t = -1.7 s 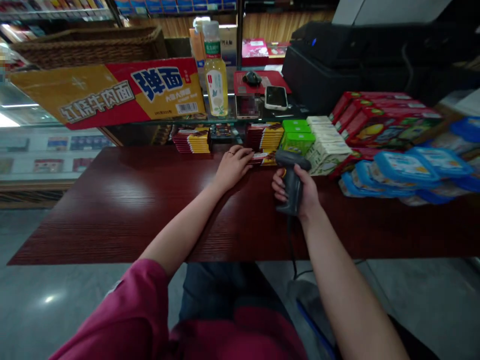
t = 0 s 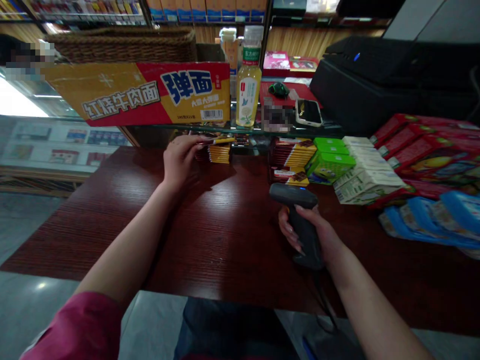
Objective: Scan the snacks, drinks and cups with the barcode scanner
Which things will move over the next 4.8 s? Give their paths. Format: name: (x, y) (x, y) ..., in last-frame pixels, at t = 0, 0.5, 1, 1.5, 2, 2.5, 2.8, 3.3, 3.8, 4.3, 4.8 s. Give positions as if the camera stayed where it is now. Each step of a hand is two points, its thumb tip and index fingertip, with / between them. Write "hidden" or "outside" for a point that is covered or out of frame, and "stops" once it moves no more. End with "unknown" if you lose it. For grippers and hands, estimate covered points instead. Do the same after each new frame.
dark gray barcode scanner: (300, 216) (295, 218) (315, 206) (334, 207) (301, 224) (302, 221) (303, 222) (302, 222) (301, 222) (315, 211) (334, 206)
maroon and yellow snack bar: (290, 176) (290, 176) (290, 176) (291, 175) (266, 194) (267, 194) (263, 184) (211, 135) stops
left hand: (201, 143)/(208, 140) (197, 145)/(201, 137) (256, 177)/(261, 162) (273, 185)/(280, 178) (252, 186)/(255, 188) (251, 185)/(254, 191) (246, 180)/(250, 180) (188, 140)/(197, 136) (194, 145)/(200, 136) (225, 159)/(227, 142) (277, 187)/(281, 178)
right hand: (294, 206)/(285, 221) (292, 207)/(282, 221) (311, 195)/(299, 206) (334, 192)/(318, 204) (290, 213)/(284, 226) (290, 214)/(288, 226) (292, 212)/(285, 223) (289, 209)/(282, 222) (288, 209)/(280, 222) (309, 198)/(296, 208) (330, 189)/(316, 202)

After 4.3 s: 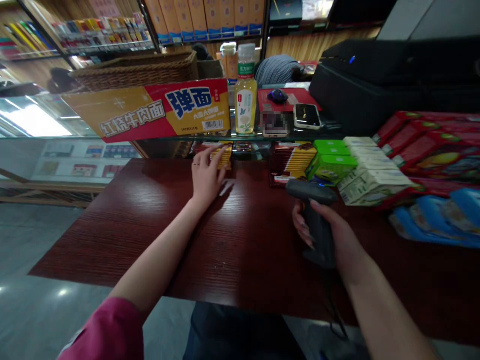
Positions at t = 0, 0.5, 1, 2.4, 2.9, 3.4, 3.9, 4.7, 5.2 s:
dark gray barcode scanner: (316, 214) (334, 209) (303, 230) (298, 231) (306, 224) (341, 210) (336, 217) (301, 224) (304, 228)
maroon and yellow snack bar: (289, 180) (296, 183) (257, 203) (214, 179) (216, 178) (215, 180) (215, 180) (215, 180) hidden
maroon and yellow snack bar: (295, 147) (295, 147) (295, 147) (295, 147) (295, 147) (295, 147) (275, 170) (265, 196) (218, 178)
left hand: (227, 166)/(228, 150) (280, 191)/(284, 182) (250, 189)/(250, 197) (204, 184)/(213, 176) (207, 183)/(213, 177) (284, 166)/(292, 145) (264, 176)/(264, 168) (252, 192)/(257, 187) (207, 182)/(213, 176)
right hand: (308, 201)/(297, 211) (329, 192)/(317, 205) (291, 222)/(285, 232) (285, 222)/(283, 234) (293, 213)/(289, 226) (342, 194)/(326, 205) (335, 201)/(320, 216) (291, 216)/(290, 230) (293, 218)/(288, 232)

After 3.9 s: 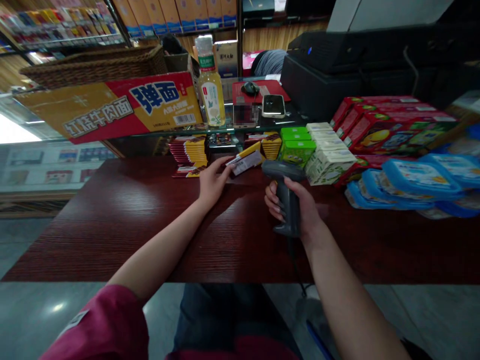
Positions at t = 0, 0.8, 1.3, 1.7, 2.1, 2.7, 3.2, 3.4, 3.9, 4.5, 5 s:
dark gray barcode scanner: (287, 192) (261, 203) (264, 206) (263, 205) (273, 191) (289, 185) (265, 203) stops
maroon and yellow snack bar: (245, 159) (238, 184) (191, 170) (191, 169) (189, 168) (189, 168) (189, 168) (189, 168) hidden hidden hidden
maroon and yellow snack bar: (264, 137) (264, 137) (264, 137) (264, 137) (264, 137) (258, 142) (235, 182) (236, 183) (217, 166) (189, 165) (187, 166)
left hand: (234, 164)/(234, 158) (225, 181)/(230, 176) (181, 175)/(186, 168) (177, 178)/(184, 170) (204, 180)/(204, 158) (243, 153)/(248, 147) (222, 181)/(223, 181) (223, 181)/(225, 181) (202, 171)/(204, 165) (170, 174)/(178, 164) (183, 183)/(190, 169)
right hand: (283, 178)/(276, 194) (251, 196)/(253, 209) (254, 198)/(253, 212) (253, 195)/(252, 210) (268, 179)/(264, 194) (287, 171)/(279, 186) (254, 192)/(252, 207) (250, 195)/(251, 210) (253, 193)/(253, 209) stops

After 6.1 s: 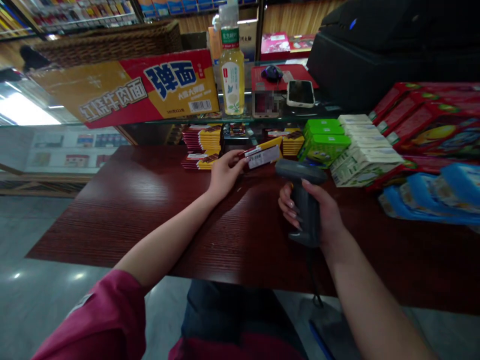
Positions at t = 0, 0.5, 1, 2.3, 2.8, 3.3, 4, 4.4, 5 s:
dark gray barcode scanner: (304, 194) (278, 205) (278, 204) (296, 197) (313, 186) (302, 198) (289, 201) (294, 202) (287, 204)
maroon and yellow snack bar: (263, 154) (252, 180) (252, 178) (201, 155) (200, 155) (200, 155) (200, 155) hidden hidden
maroon and yellow snack bar: (285, 133) (285, 133) (285, 133) (285, 133) (285, 134) (261, 172) (259, 177) (223, 152) (202, 153)
left hand: (247, 159)/(247, 153) (239, 177)/(240, 176) (237, 176)/(239, 173) (190, 163)/(201, 155) (264, 150)/(270, 134) (249, 166)/(245, 169) (244, 173)/(241, 177) (202, 159)/(201, 157) (179, 168)/(184, 151)
right hand: (302, 182)/(290, 196) (267, 196)/(265, 211) (268, 195)/(268, 211) (288, 183)/(281, 198) (309, 169)/(297, 183) (296, 185)/(285, 200) (280, 189)/(278, 205) (287, 190)/(281, 208) (279, 190)/(275, 208)

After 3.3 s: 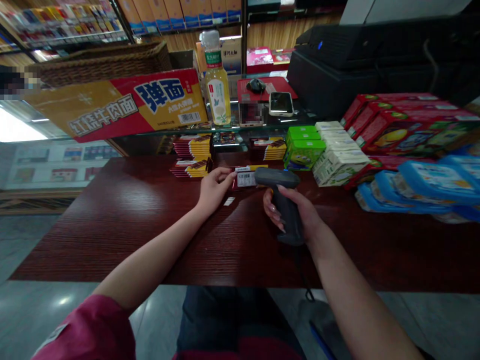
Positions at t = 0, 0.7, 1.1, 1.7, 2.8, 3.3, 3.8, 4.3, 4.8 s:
dark gray barcode scanner: (284, 199) (273, 202) (278, 203) (272, 205) (296, 190) (296, 187) (270, 208) (271, 204) (275, 205)
maroon and yellow snack bar: (250, 177) (248, 182) (213, 160) (193, 162) (193, 162) (193, 162) (193, 162) (193, 162) hidden
maroon and yellow snack bar: (269, 142) (269, 142) (269, 142) (269, 142) (269, 142) (268, 145) (241, 183) (241, 179) (192, 161)
left hand: (237, 172)/(234, 174) (233, 179)/(230, 182) (192, 168)/(192, 165) (171, 177)/(175, 160) (235, 176)/(243, 158) (250, 157)/(256, 150) (227, 179)/(229, 183) (223, 177)/(227, 175) (173, 170)/(182, 162)
right hand: (278, 187)/(270, 202) (265, 191)/(265, 206) (270, 192)/(267, 209) (264, 193)/(262, 210) (289, 176)/(281, 188) (292, 173)/(283, 185) (256, 200)/(256, 214) (262, 196)/(260, 210) (266, 193)/(264, 209)

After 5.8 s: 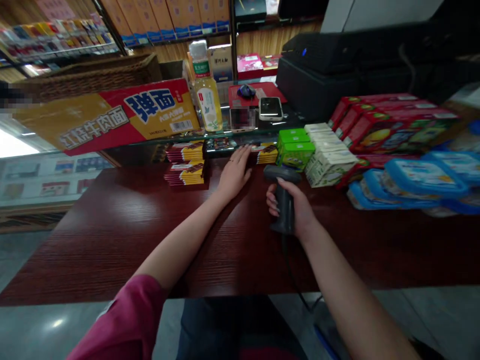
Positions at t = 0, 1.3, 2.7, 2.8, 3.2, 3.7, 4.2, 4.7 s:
dark gray barcode scanner: (283, 192) (264, 209) (287, 191) (287, 190) (285, 193) (264, 211) (269, 211) (269, 207)
maroon and yellow snack bar: (263, 148) (237, 186) (184, 166) (184, 166) (184, 166) (184, 166) hidden hidden
maroon and yellow snack bar: hidden (261, 150) (261, 150) (261, 150) (257, 161) (238, 186) (229, 170) (177, 165)
left hand: (248, 172)/(254, 151) (224, 183)/(227, 186) (246, 176)/(252, 153) (246, 169)/(250, 148) (240, 165)/(245, 162) (223, 180)/(227, 183) (209, 172)/(215, 168) (157, 176)/(165, 168)
right hand: (276, 178)/(272, 191) (255, 200)/(255, 215) (280, 178)/(275, 190) (281, 176)/(276, 189) (280, 181)/(275, 193) (254, 202)/(256, 216) (259, 201)/(259, 216) (259, 197)/(258, 213)

